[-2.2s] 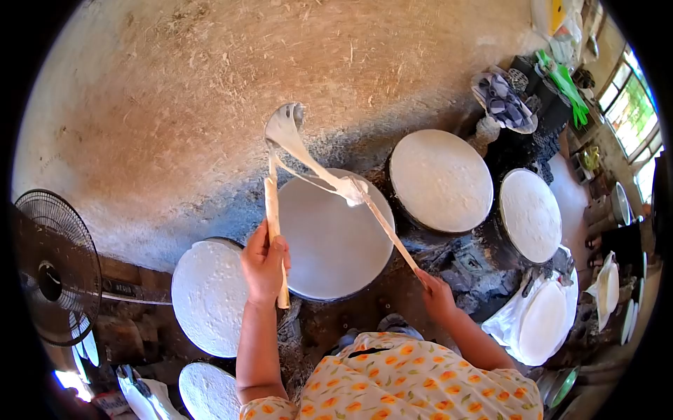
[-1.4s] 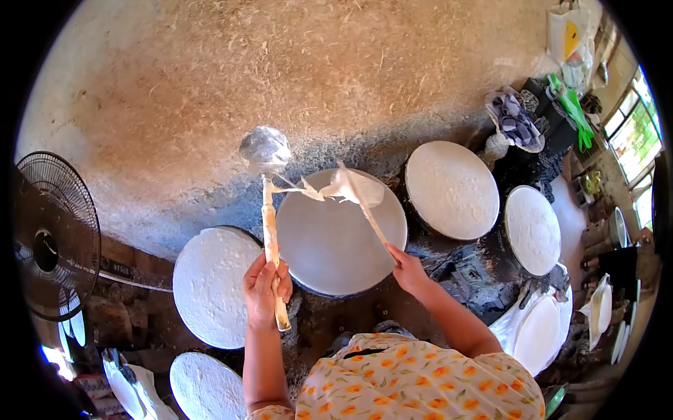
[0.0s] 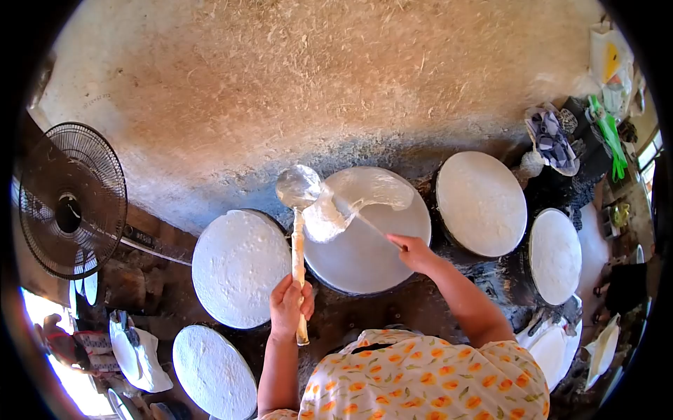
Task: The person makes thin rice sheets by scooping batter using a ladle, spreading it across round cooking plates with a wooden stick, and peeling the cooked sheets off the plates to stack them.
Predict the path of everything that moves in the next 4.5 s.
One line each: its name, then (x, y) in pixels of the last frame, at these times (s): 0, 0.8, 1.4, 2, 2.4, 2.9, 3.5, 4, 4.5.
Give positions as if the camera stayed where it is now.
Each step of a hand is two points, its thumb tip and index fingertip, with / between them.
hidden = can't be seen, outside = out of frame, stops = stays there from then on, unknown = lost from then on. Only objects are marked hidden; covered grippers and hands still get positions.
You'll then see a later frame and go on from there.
metal ladle with wooden handle: (298, 250) (287, 267) (313, 291) (285, 323) (280, 352) (283, 354) (313, 329) (319, 313) (309, 319)
long flat wooden stick: (370, 225) (376, 230) (379, 261) (408, 278) (404, 290) (392, 304) (407, 307) (420, 278) (422, 210)
left hand: (297, 282)/(306, 278) (290, 303)/(302, 289) (323, 326)/(329, 310) (292, 360)/(304, 340) (284, 378)/(292, 366) (286, 381)/(294, 371) (314, 358)/(322, 348) (321, 344)/(331, 335) (316, 353)/(323, 341)
right hand: (402, 252)/(388, 234) (432, 247)/(411, 237) (444, 256)/(421, 255) (469, 291)/(455, 282) (441, 335)/(428, 323) (422, 349)/(410, 335) (436, 353)/(433, 340) (457, 319)/(445, 307) (454, 259)/(448, 241)

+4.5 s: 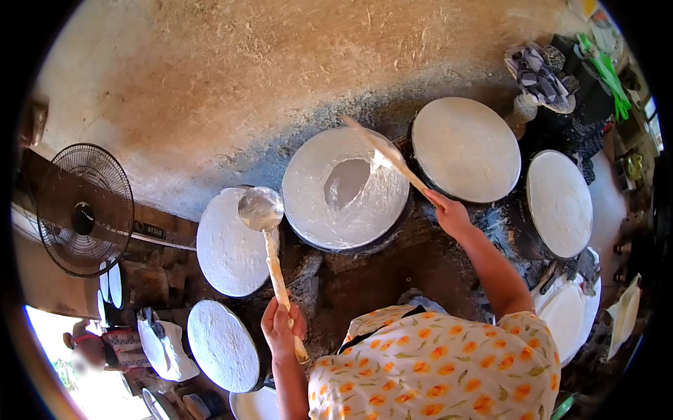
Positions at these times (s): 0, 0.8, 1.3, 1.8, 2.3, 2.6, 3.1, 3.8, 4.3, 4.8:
metal ladle with wooden handle: (276, 271) (293, 267) (295, 274) (296, 250) (288, 280) (294, 281) (186, 358) outside hidden hidden
long flat wooden stick: (393, 160) (387, 204) (371, 210) (402, 218) (339, 230) (383, 203) (386, 223) (241, 246) (278, 304) (445, 263)
left hand: (283, 304)/(291, 293) (296, 300)/(304, 290) (298, 303)/(307, 310) (302, 271)/(307, 277) (287, 312)/(298, 303) (285, 319)/(301, 307) (204, 390)/(205, 370) outside (297, 378)/(299, 380) (336, 331)/(333, 330)
right hand: (436, 208)/(427, 189) (419, 237)/(407, 216) (409, 234)/(391, 219) (435, 244)/(421, 226) (405, 281)/(385, 261) (414, 246)/(404, 223) (410, 261)/(399, 239) (281, 254)/(266, 248) (338, 323)/(311, 314) (472, 314)/(471, 293)

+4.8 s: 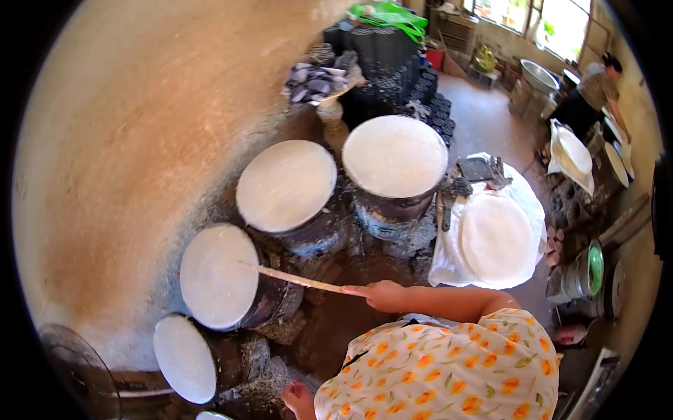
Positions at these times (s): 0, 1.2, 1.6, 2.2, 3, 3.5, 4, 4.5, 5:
long flat wooden stick: (303, 281) (462, 235) (463, 239) (507, 248) (534, 289) (432, 198) (301, 305) (243, 393) (247, 418)
thin round rice sheet: (394, 156) (394, 156) (400, 153) (466, 126) (500, 232) stops
left hand: (296, 383)/(295, 384) (379, 209)/(382, 204) (410, 189)/(410, 178) (456, 136)/(458, 136) (458, 237)/(461, 234) (361, 319)/(355, 316) outside outside outside
right hand: (368, 300)/(345, 287) (472, 277)/(474, 253) (485, 292)/(481, 269) (497, 292)/(506, 273) (510, 322)/(525, 308) (467, 251)/(461, 230) (370, 319)/(350, 313) (305, 387)/(285, 388) (293, 400)/(279, 403)

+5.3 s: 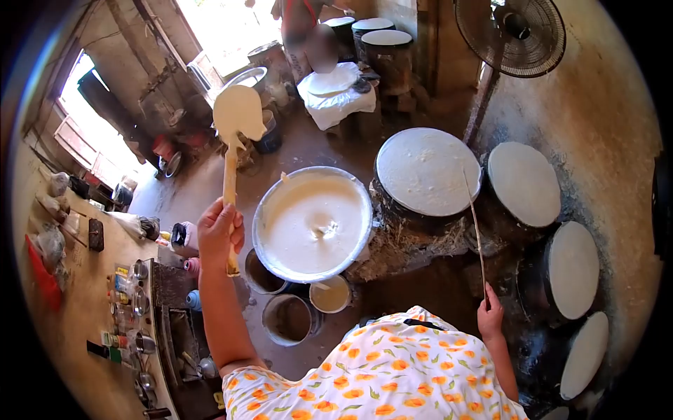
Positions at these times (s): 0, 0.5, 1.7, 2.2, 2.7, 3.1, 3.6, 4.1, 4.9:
metal ladle with wooden handle: (230, 176) (289, 235) hidden hidden hidden hidden hidden hidden hidden
long flat wooden stick: (477, 236) (472, 239) outside outside outside outside outside outside outside
left hand: (228, 204)/(235, 208) (281, 255)/(289, 254) (574, 411)/(571, 415) outside unknown
right hand: (485, 299)/(487, 284) (484, 305)/(485, 286) outside outside outside outside outside outside outside

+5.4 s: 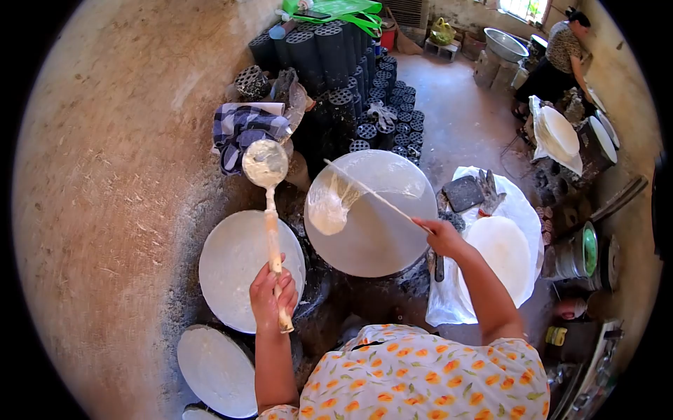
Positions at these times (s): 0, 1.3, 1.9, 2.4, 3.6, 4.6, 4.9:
metal ladle with wooden handle: (272, 231) (314, 296) (282, 318) (267, 324) (286, 304) (304, 300) (307, 297)
long flat wooden stick: (379, 197) (400, 224) (375, 280) (360, 283) (426, 261) (407, 246) (429, 210)
left hand: (274, 272)/(284, 257) (323, 331)/(325, 316) (286, 351)/(293, 336) (269, 354)/(276, 348) (292, 341)/(297, 343) (307, 340)/(313, 340) (308, 335)/(314, 334)
right hand: (428, 239)/(410, 224) (448, 248)/(433, 237) (421, 323)/(406, 314) (393, 335)/(382, 320) (456, 308)/(443, 298) (434, 295)/(426, 278) (442, 260)/(438, 242)

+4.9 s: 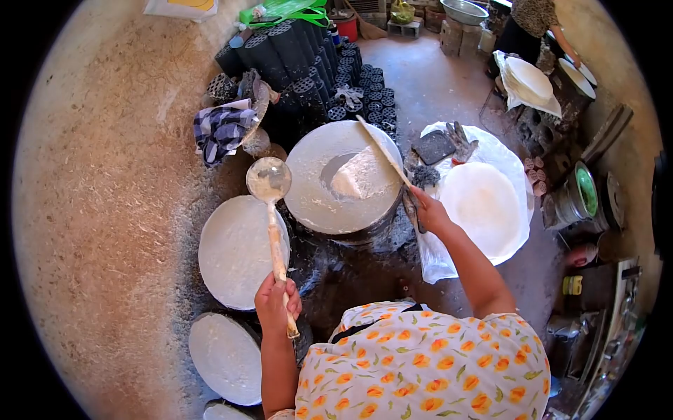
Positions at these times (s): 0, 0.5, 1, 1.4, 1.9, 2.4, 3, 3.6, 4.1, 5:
metal ladle with wooden handle: (276, 244) (278, 245) (261, 260) (266, 267) (282, 237) (301, 253) (255, 281) (233, 313) (184, 400) outside
long flat wooden stick: (391, 161) (358, 218) (360, 216) (368, 167) (343, 198) (352, 237) (358, 216) (332, 192) (320, 176) (268, 404)
left hand: (282, 281)/(287, 280) (282, 280)/(288, 272) (271, 298)/(276, 286) (275, 301)/(281, 300) (287, 259)/(292, 262) (307, 268)/(312, 273) (257, 321)/(270, 304) (240, 338)/(248, 325) (201, 419)/(199, 405) outside
right hand: (417, 207)/(407, 189) (405, 258)/(391, 240) (421, 243)/(398, 235) (404, 210)/(392, 190) (402, 230)/(384, 216) (387, 276)/(370, 253) (407, 264)/(392, 246) (385, 219)/(366, 206) (377, 205)/(352, 191) (303, 393)/(281, 396)

